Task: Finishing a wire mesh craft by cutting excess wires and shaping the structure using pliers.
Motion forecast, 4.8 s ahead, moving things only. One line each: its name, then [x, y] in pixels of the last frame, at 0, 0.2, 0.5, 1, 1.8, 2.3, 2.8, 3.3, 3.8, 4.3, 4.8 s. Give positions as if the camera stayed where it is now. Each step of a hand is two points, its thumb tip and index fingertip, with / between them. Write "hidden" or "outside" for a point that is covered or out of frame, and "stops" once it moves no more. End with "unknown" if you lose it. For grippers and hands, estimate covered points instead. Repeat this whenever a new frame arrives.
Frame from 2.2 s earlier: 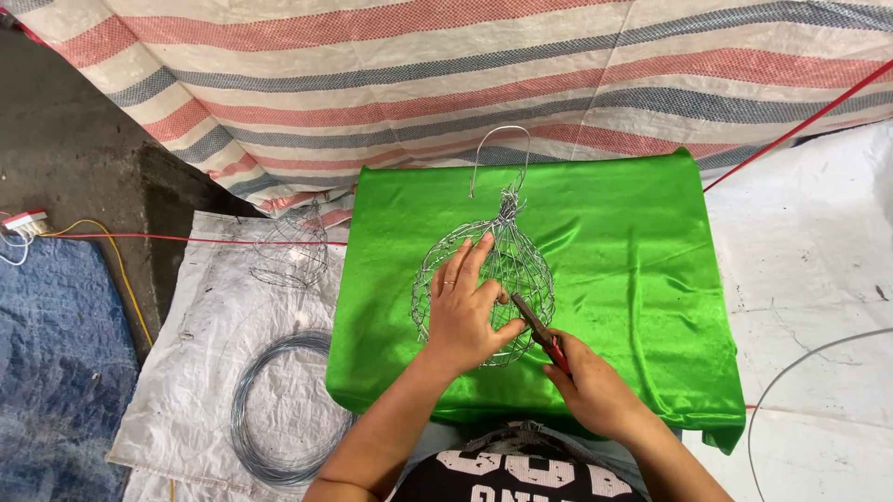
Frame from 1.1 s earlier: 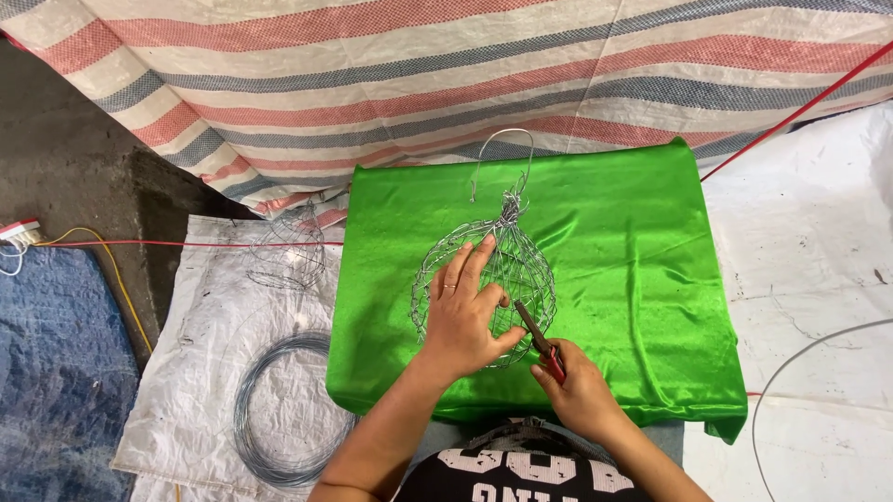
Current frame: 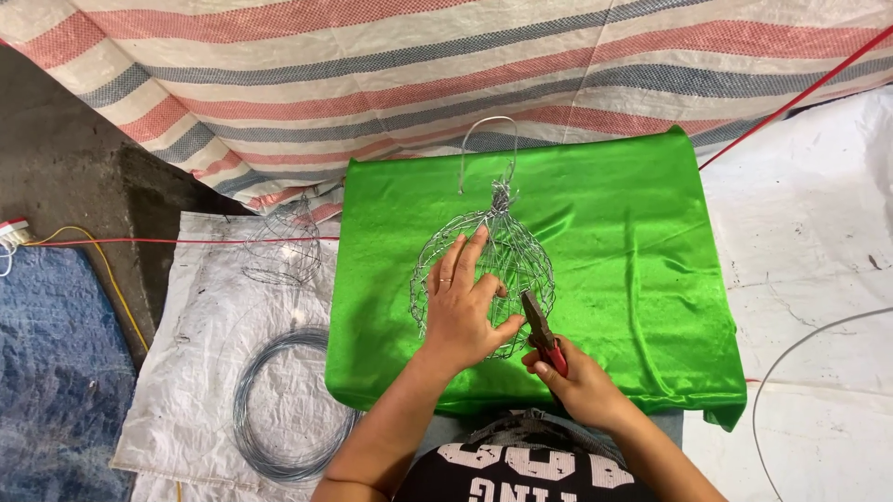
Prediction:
wire mesh cage with hook: [483, 275] [482, 276] [483, 276] [479, 277] [480, 280] [481, 281] [482, 279] [486, 280] [494, 278] [498, 273] [514, 293]
red-handled pliers: [544, 337] [542, 338] [541, 336] [541, 335] [538, 346] [537, 349] [537, 347] [541, 350] [544, 346] [578, 363] [563, 345]
left hand: [517, 312]/[498, 298] [516, 312]/[498, 299] [516, 314]/[498, 301] [512, 312]/[495, 301] [510, 323]/[492, 308] [510, 325]/[491, 309] [508, 325]/[491, 309] [512, 326]/[495, 309] [517, 324]/[502, 306] [513, 301]/[490, 283] [515, 313]/[508, 274]
right hand: [538, 367]/[532, 349] [538, 365]/[535, 344] [535, 362]/[540, 345] [537, 364]/[536, 347] [533, 377]/[529, 365] [525, 377]/[523, 367] [526, 380]/[521, 366] [535, 380]/[534, 361] [534, 370]/[532, 365] [568, 386]/[544, 358] [548, 364]/[523, 319]

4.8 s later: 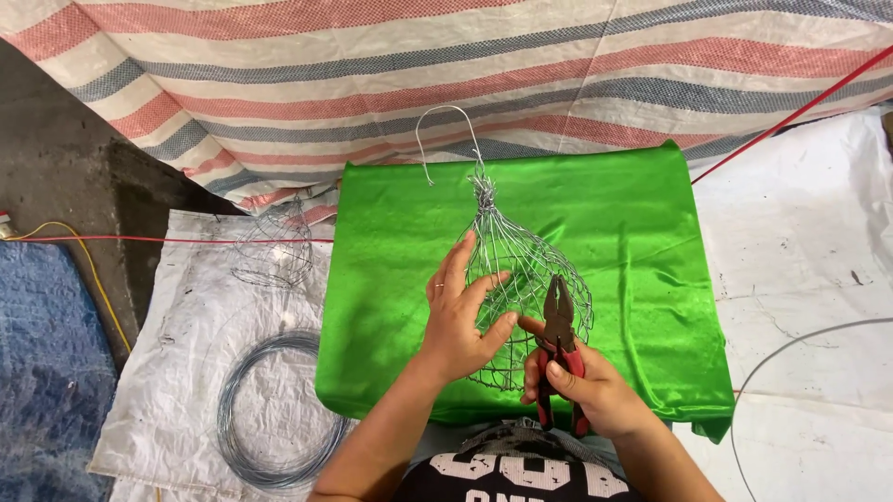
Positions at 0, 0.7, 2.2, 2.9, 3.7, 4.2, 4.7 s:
wire mesh cage with hook: [513, 296] [518, 287] [516, 280] [520, 279] [526, 285] [524, 285] [522, 278]
red-handled pliers: [561, 349] [570, 351] [556, 355] [578, 368] [585, 367] [579, 366] [600, 373]
left hand: [514, 316]/[507, 277] [513, 321]/[494, 293] [509, 310]/[496, 283] [519, 301]/[504, 274] [545, 312]/[529, 284] [546, 317]/[530, 287] [535, 310]/[518, 284]
right hand: [546, 367]/[521, 322] [552, 368]/[534, 328] [546, 371]/[523, 337] [572, 401]/[558, 364] [586, 398]/[589, 367] [580, 391]/[581, 367] [605, 407]/[592, 375]

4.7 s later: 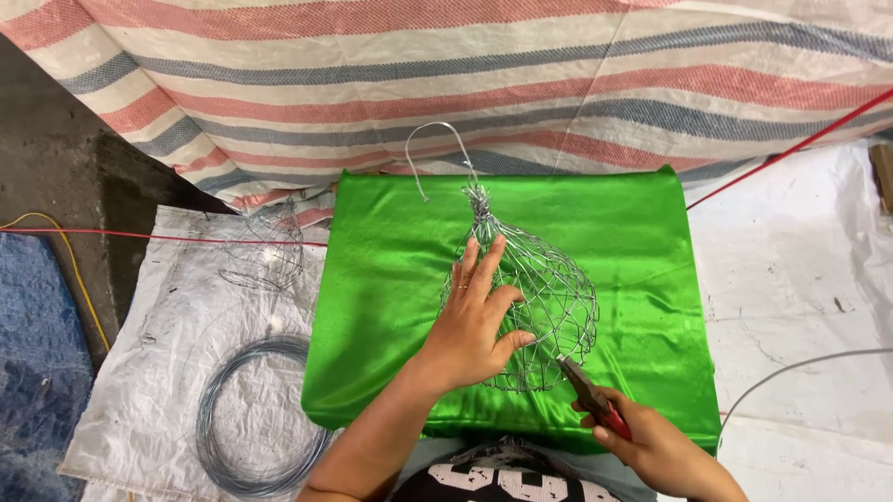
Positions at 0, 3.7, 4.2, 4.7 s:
red-handled pliers: [592, 397] [608, 343] [600, 342] [602, 355]
right hand: [596, 433]/[583, 400] [596, 368]/[577, 336] [590, 368]/[572, 337] [589, 369]/[572, 334]

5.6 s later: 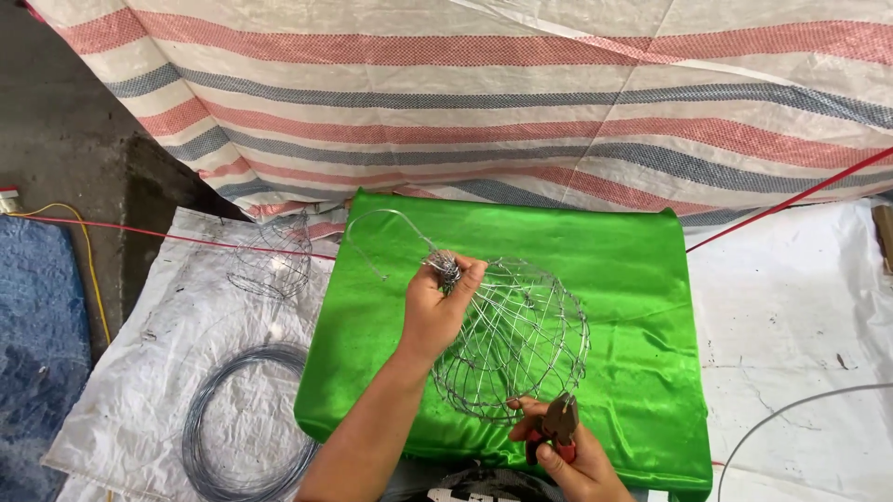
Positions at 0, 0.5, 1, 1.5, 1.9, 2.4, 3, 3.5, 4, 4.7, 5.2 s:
wire mesh cage with hook: [505, 332] [494, 285] [501, 277] [493, 266] [503, 278] [501, 295] [470, 274] [479, 301] [504, 314] [504, 322] [511, 337]
red-handled pliers: [557, 432] [593, 430] [566, 434] [602, 405] [610, 392] [578, 397] [574, 367] [559, 376] stops
left hand: [482, 276]/[476, 270] [399, 286]/[404, 289] [365, 297]/[383, 290] [359, 312]/[376, 299] [390, 303]/[400, 291] [416, 263]/[420, 259] [422, 247]/[418, 247] [442, 249]/[440, 244] [463, 306]/[462, 295] [455, 304]/[453, 294] [467, 352]/[468, 333]
right hand: [538, 451]/[526, 408] [568, 444]/[555, 401] [550, 456]/[532, 409] [574, 431]/[560, 377] [572, 400]/[571, 338] [562, 410]/[547, 351] [582, 388]/[593, 354] [566, 374]/[579, 344] [535, 379]/[560, 345] [537, 371]/[562, 355] [545, 373]/[559, 364]

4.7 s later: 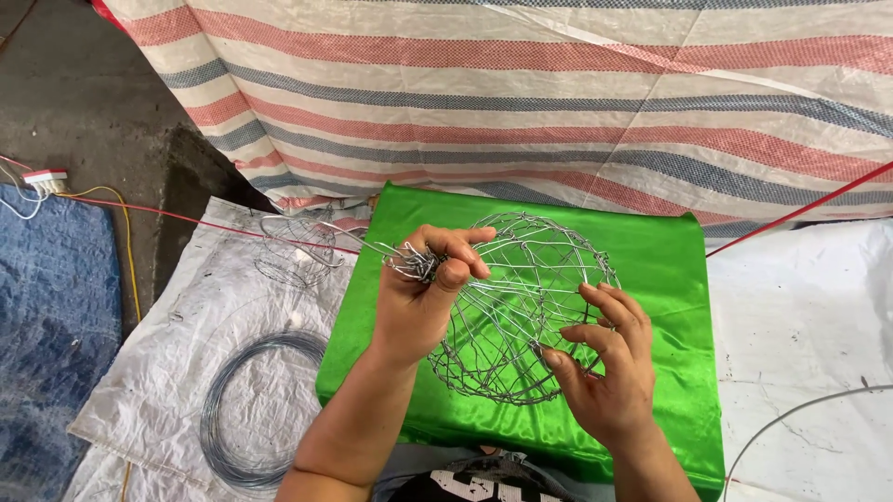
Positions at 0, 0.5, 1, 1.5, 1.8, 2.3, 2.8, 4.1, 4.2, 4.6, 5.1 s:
wire mesh cage with hook: [513, 304] [521, 317] [511, 308] [501, 309] [502, 312] [504, 301] [502, 305] [501, 304] [502, 305] [507, 306] [513, 322]
left hand: [467, 267]/[466, 263] [476, 305]/[477, 294] [450, 291]/[453, 275] [420, 270]/[428, 256] [419, 259]/[428, 250] [346, 240]/[374, 236] [344, 238]/[374, 233] [335, 239]/[363, 241] [337, 240]/[365, 243] [342, 243]/[371, 246] [377, 240]/[396, 241]
right hand: [542, 351]/[567, 335] [550, 352]/[563, 344] [552, 384]/[582, 347] [549, 376]/[570, 348] [556, 362]/[568, 341] [569, 393]/[604, 343] [578, 381]/[594, 351] [611, 378]/[633, 360] [613, 378]/[635, 359] [622, 372]/[611, 347] [633, 384]/[594, 356]

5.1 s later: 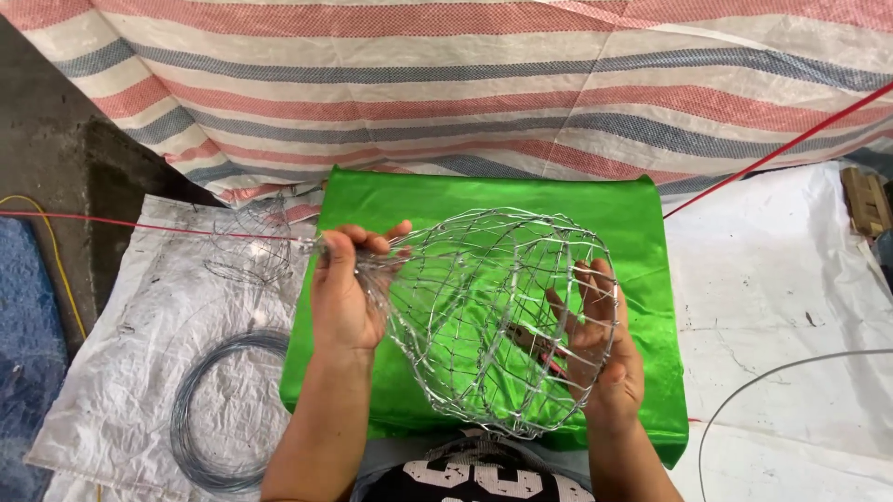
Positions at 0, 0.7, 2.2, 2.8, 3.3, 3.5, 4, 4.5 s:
left hand: [335, 240]/[357, 238] [387, 233]/[372, 219] [387, 269]/[361, 246] [411, 336]/[363, 297] [520, 346]/[521, 319] [534, 346]/[526, 311] [534, 316]/[504, 318] [534, 314]/[514, 315]
right hand: [618, 363]/[576, 338] [603, 369]/[577, 334] [577, 360]/[592, 340] [564, 370]/[580, 341] [516, 352]/[520, 322] [506, 355]/[516, 300] [505, 349]/[530, 304] [507, 342]/[533, 337]

